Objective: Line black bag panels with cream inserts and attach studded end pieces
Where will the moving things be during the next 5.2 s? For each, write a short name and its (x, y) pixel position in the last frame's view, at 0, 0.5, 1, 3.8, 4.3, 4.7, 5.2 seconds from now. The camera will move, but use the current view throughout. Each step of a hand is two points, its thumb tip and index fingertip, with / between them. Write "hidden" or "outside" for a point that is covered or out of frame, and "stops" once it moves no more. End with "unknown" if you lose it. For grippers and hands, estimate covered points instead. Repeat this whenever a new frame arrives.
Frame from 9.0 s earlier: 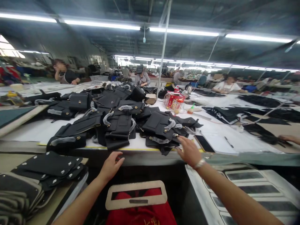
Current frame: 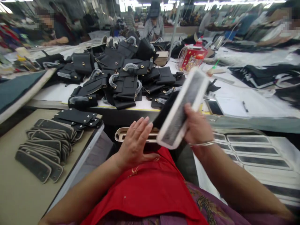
black bag shell with wrapped handle: (138, 137) (138, 137) (138, 137) (150, 140) (144, 136) (143, 138) (141, 136)
cream-edged insert with black lining: (183, 108) (129, 113) (133, 99) (147, 138) (141, 135) stops
left hand: (157, 153)/(153, 126) (120, 118)/(121, 112) (115, 119)/(117, 103) (122, 129)/(132, 132) (119, 127)/(125, 133) (120, 135)/(118, 141) (121, 134)/(119, 140)
right hand: (189, 103)/(183, 102) (148, 130)/(143, 104) (148, 121)/(148, 101) unknown

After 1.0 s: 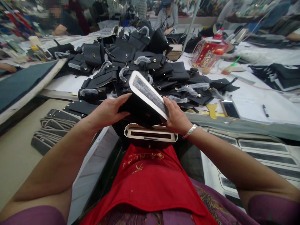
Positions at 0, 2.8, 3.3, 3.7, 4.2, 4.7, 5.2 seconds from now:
black bag shell with wrapped handle: (151, 137) (159, 139) (155, 135) (152, 136) (150, 134) (153, 133) (154, 135)
cream-edged insert with black lining: (149, 96) (156, 137) (152, 133) (151, 134) (151, 132) (153, 132) (153, 134)
left hand: (130, 115)/(133, 98) (131, 125)/(141, 129) (130, 124)/(134, 129) (130, 131)/(127, 137) (130, 131)/(128, 136) (130, 125)/(126, 134) (128, 129)/(127, 134)

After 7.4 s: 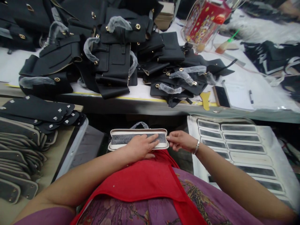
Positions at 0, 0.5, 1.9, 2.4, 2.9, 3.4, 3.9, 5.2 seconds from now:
left hand: (153, 157)/(158, 142) (105, 131)/(103, 135) (140, 135)/(146, 134) (138, 137)/(146, 134) (127, 136)/(136, 135) (110, 138)/(119, 136) (120, 142)/(124, 139) (143, 146)/(142, 146)
right hand: (164, 137)/(169, 141) (164, 135)/(169, 142) (161, 134)/(158, 133) (155, 131)/(158, 132) (141, 133)/(146, 130) (121, 134)/(125, 131) (146, 133)/(150, 133) (155, 148)/(151, 154)

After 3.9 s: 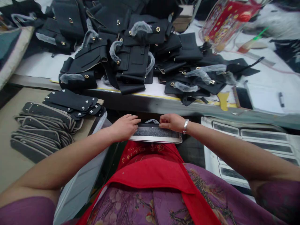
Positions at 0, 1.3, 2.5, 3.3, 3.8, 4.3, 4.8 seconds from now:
yellow plastic scraper: (224, 100) (224, 100) (224, 100) (224, 100) (227, 97) (200, 114) (176, 130)
left hand: (138, 133)/(141, 130) (159, 139)/(157, 139) (138, 133)/(138, 134) (133, 134)/(137, 133) (161, 143)/(161, 127) (177, 148)/(177, 129) (184, 132)/(177, 125)
right hand: (162, 127)/(166, 127) (170, 142)/(166, 147) (147, 135)/(143, 142) (142, 137)/(140, 150) (225, 99)/(230, 102) unknown

